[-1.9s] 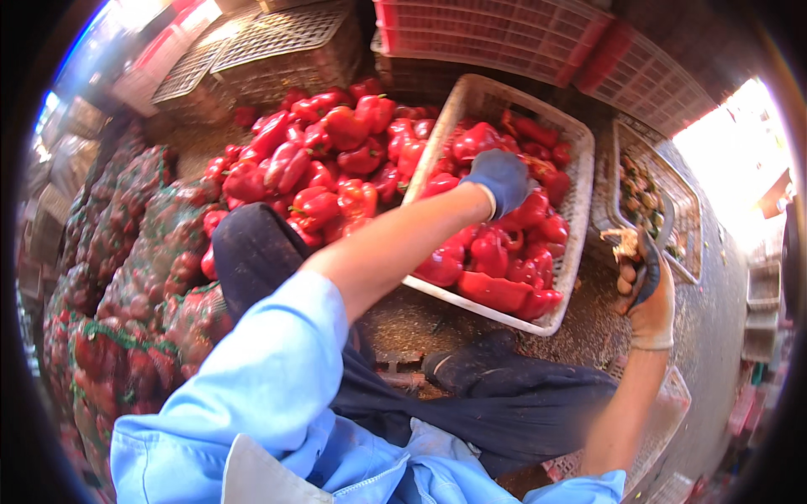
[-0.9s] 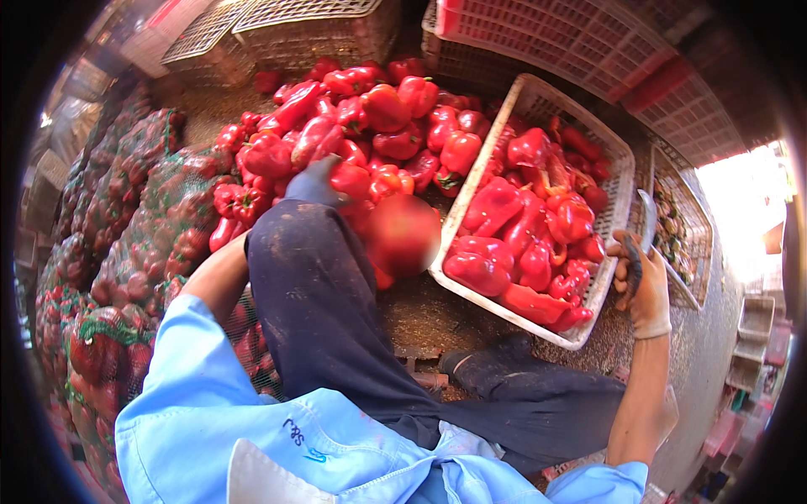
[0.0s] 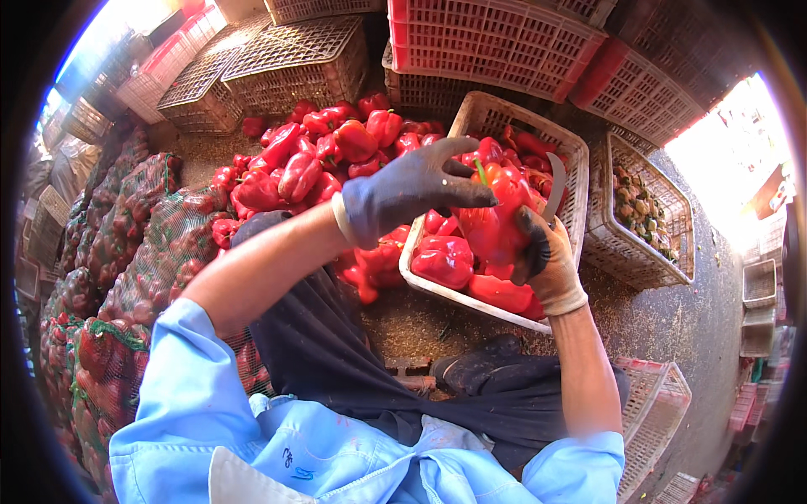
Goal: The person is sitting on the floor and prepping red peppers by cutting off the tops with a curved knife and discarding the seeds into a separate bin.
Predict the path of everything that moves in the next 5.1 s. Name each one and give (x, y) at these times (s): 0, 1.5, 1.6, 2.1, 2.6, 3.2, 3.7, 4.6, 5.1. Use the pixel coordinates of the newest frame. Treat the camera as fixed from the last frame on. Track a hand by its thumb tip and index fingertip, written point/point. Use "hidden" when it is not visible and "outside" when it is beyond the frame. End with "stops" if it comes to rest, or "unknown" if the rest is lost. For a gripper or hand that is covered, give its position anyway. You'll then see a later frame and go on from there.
curved knife: (554, 202) (548, 203) (546, 203) (525, 207) (534, 203) (555, 198) (540, 200) (511, 205) (510, 215)
red bell pepper: (497, 212) (490, 232) (489, 232) (481, 219) (486, 220) (492, 231) (495, 231) (486, 215) (481, 227)
left hand: (491, 199)/(485, 154) (494, 234)/(491, 190) (488, 230)/(488, 188) (485, 243)/(464, 182) (488, 244)/(468, 182) (490, 234)/(482, 192) (478, 216)/(489, 191) (481, 239)/(478, 190) (478, 261)/(474, 198)
right hand: (519, 205)/(509, 204) (514, 232)/(510, 214) (511, 230)/(509, 214) (494, 215)/(494, 208) (506, 215)/(502, 216) (515, 237)/(506, 218) (516, 227)/(516, 207) (484, 211)/(491, 232) (487, 224)/(485, 239)

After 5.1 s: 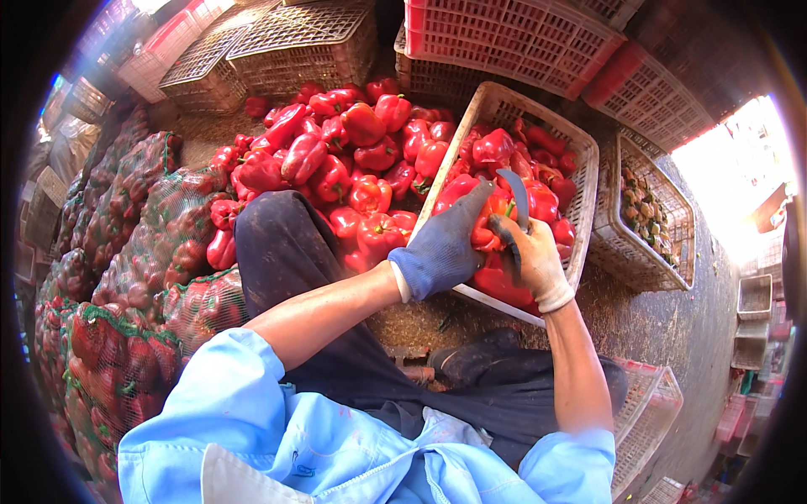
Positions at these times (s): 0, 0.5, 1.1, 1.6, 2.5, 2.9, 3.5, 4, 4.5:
curved knife: (521, 210) (543, 208) (545, 209) (549, 231) (626, 229) (591, 220) (574, 220) (572, 211) (564, 215)
red bell pepper: (492, 220) (490, 231) (479, 216) (458, 174) (502, 116) (493, 117) stops
pepper core with stem: hidden (513, 241) (514, 249) (520, 268) (595, 243) (557, 234) (536, 234) (536, 235) (538, 252)
left hand: (486, 254)/(486, 190) (487, 257)/(499, 197) (481, 227)/(485, 184) (453, 180)/(462, 144) (496, 117)/(504, 93) (549, 198)/(535, 205) (528, 218)/(526, 218) (532, 211)/(530, 212) (533, 218)/(530, 232)
right hand: (498, 218)/(494, 233) (518, 222)/(515, 240) (520, 250)/(519, 251) (528, 259)/(531, 262) (602, 239)/(595, 230) (561, 238)/(564, 215) (540, 226)/(541, 229) (559, 219)/(537, 228) (547, 235)/(537, 226)

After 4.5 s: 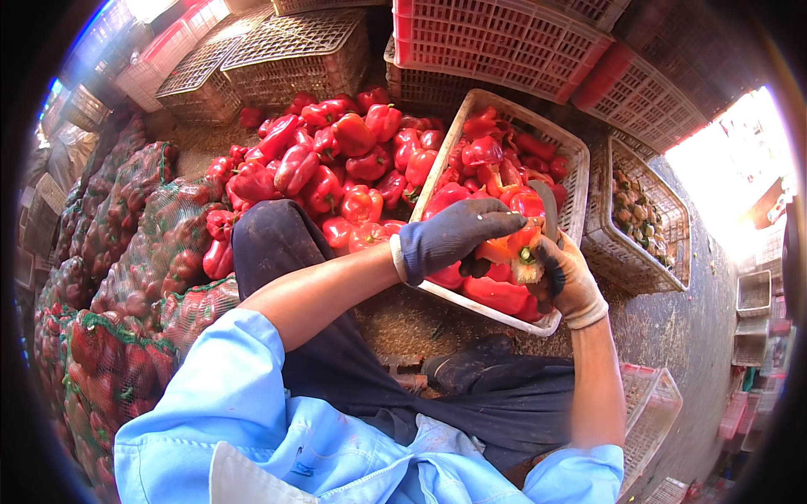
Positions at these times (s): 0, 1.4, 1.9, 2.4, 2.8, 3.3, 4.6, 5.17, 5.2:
curved knife: (551, 220) (649, 215) (653, 236) (642, 237) (625, 224) (539, 197) (547, 190) (555, 198) (555, 197)
red bell pepper: (361, 203) hidden (364, 210) (359, 207) (381, 139) (476, 204) (492, 214) (492, 224) (492, 223)
pepper core with stem: (525, 258) (628, 210) hidden hidden hidden hidden hidden hidden hidden
left hand: (518, 225)/(517, 239) (450, 173)/(449, 151) (382, 208)/(366, 188) (375, 199)/(363, 186) (378, 120)/(380, 127) (455, 158)/(485, 185) (489, 197)/(476, 198) (483, 220)/(485, 205) (482, 223)/(486, 208)
right hand: (533, 241)/(525, 233) (657, 202)/(639, 207) (642, 243)/(631, 237) (633, 238)/(621, 232) (610, 221)/(597, 219) (513, 208)/(512, 191) (538, 197)/(517, 186) (531, 212)/(512, 205) (532, 212)/(512, 208)

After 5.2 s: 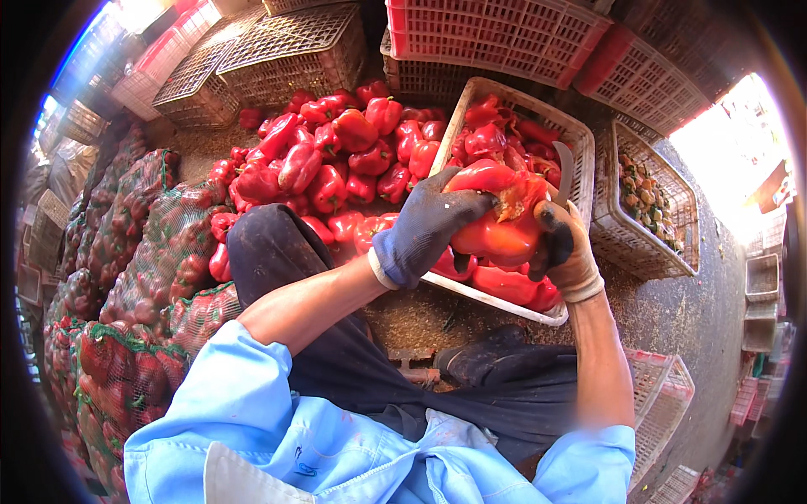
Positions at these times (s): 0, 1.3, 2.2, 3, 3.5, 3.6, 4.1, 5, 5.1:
curved knife: (564, 183) (562, 186) (564, 187) (672, 198) (605, 195) (600, 191) (580, 194) (676, 213) (678, 220)
red bell pepper: (501, 212) (503, 218) (464, 160) (545, 107) (527, 135) stops
pepper core with stem: hidden hidden (536, 214) (637, 197) (581, 205) (575, 202) (538, 215) (651, 193) hidden
left hand: (490, 212)/(493, 197) (492, 232)/(499, 201) (457, 164)/(449, 143) (524, 122)/(526, 100) (566, 193)/(560, 201) (563, 195)/(555, 206) (527, 189)/(521, 204) (493, 206)/(505, 179) (453, 157)/(467, 134)
right hand: (540, 199)/(520, 196) (534, 193)/(523, 204) (551, 199)/(538, 217) (656, 203)/(634, 210) (578, 210)/(576, 194) (570, 207)/(570, 190) (550, 208)/(545, 210) (673, 206)/(661, 206) (679, 206)/(668, 207)

